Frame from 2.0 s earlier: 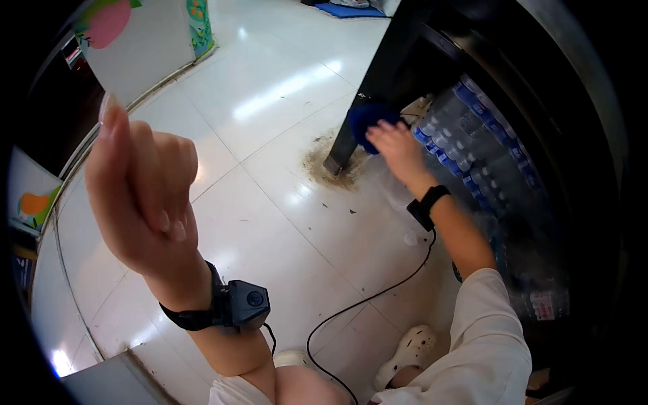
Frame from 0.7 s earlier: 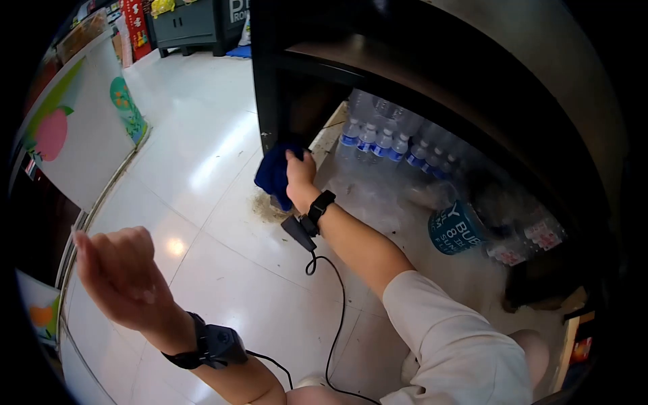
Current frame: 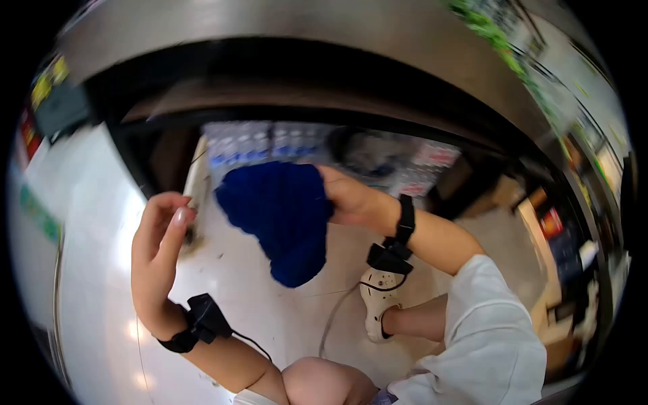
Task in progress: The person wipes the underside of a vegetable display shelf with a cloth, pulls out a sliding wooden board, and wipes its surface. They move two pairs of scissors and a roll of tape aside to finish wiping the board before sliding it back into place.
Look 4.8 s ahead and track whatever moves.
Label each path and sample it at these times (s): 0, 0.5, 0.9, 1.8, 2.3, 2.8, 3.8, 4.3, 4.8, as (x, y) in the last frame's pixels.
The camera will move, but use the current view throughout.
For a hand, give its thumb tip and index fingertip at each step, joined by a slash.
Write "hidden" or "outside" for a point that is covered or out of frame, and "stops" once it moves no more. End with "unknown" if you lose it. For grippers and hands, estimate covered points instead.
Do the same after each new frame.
dark blue cloth: (280, 213) (478, 195) (522, 163) (497, 150) (490, 156) (501, 146) (435, 145) (456, 150) (455, 143)
black-edged wooden board: (304, 99) (304, 99) (317, 120) (299, 117) (304, 106) (338, 130) (373, 125) stops
left hand: (183, 214)/(188, 211) (301, 142)/(303, 154) (320, 102)/(319, 108) (319, 104)/(320, 113) (325, 97)/(322, 109) (335, 132)/(336, 140) (428, 191)/(400, 186) (431, 137)/(421, 123) (370, 96)/(367, 78)
right hand: (303, 198)/(278, 176) (487, 182)/(473, 161) (533, 156)/(528, 140) (520, 142)/(515, 129) (516, 141)/(508, 126) (522, 139)/(517, 124) (465, 148)/(465, 114) (486, 130)/(486, 120) (497, 148)/(497, 134)

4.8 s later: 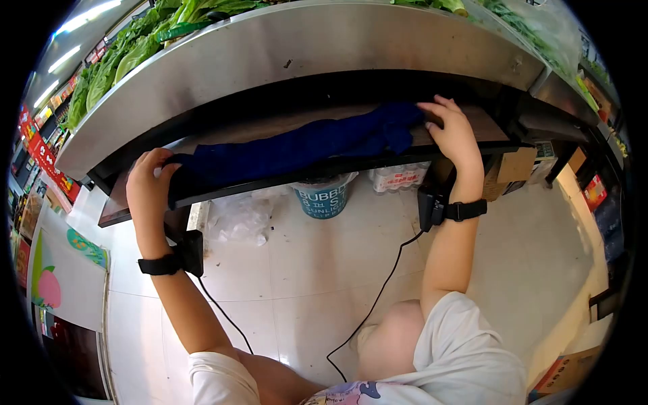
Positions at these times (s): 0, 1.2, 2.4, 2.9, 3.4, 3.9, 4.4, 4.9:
dark blue cloth: (294, 150) (246, 184) (260, 182) (262, 178) (241, 142) (227, 113) (170, 199) (112, 216)
left hand: (171, 162)/(164, 151) (149, 226)/(142, 214) (169, 224)/(164, 216) (172, 215)/(164, 207) (121, 173)/(114, 171) (54, 82)/(54, 71) unknown
right hand: (430, 118)/(426, 99) (369, 148)/(363, 139) (356, 138)/(348, 126) (300, 142)/(296, 137) (340, 68)/(336, 63) (353, 19)/(351, 18) (266, 167)/(260, 151) (233, 312)/(217, 282)

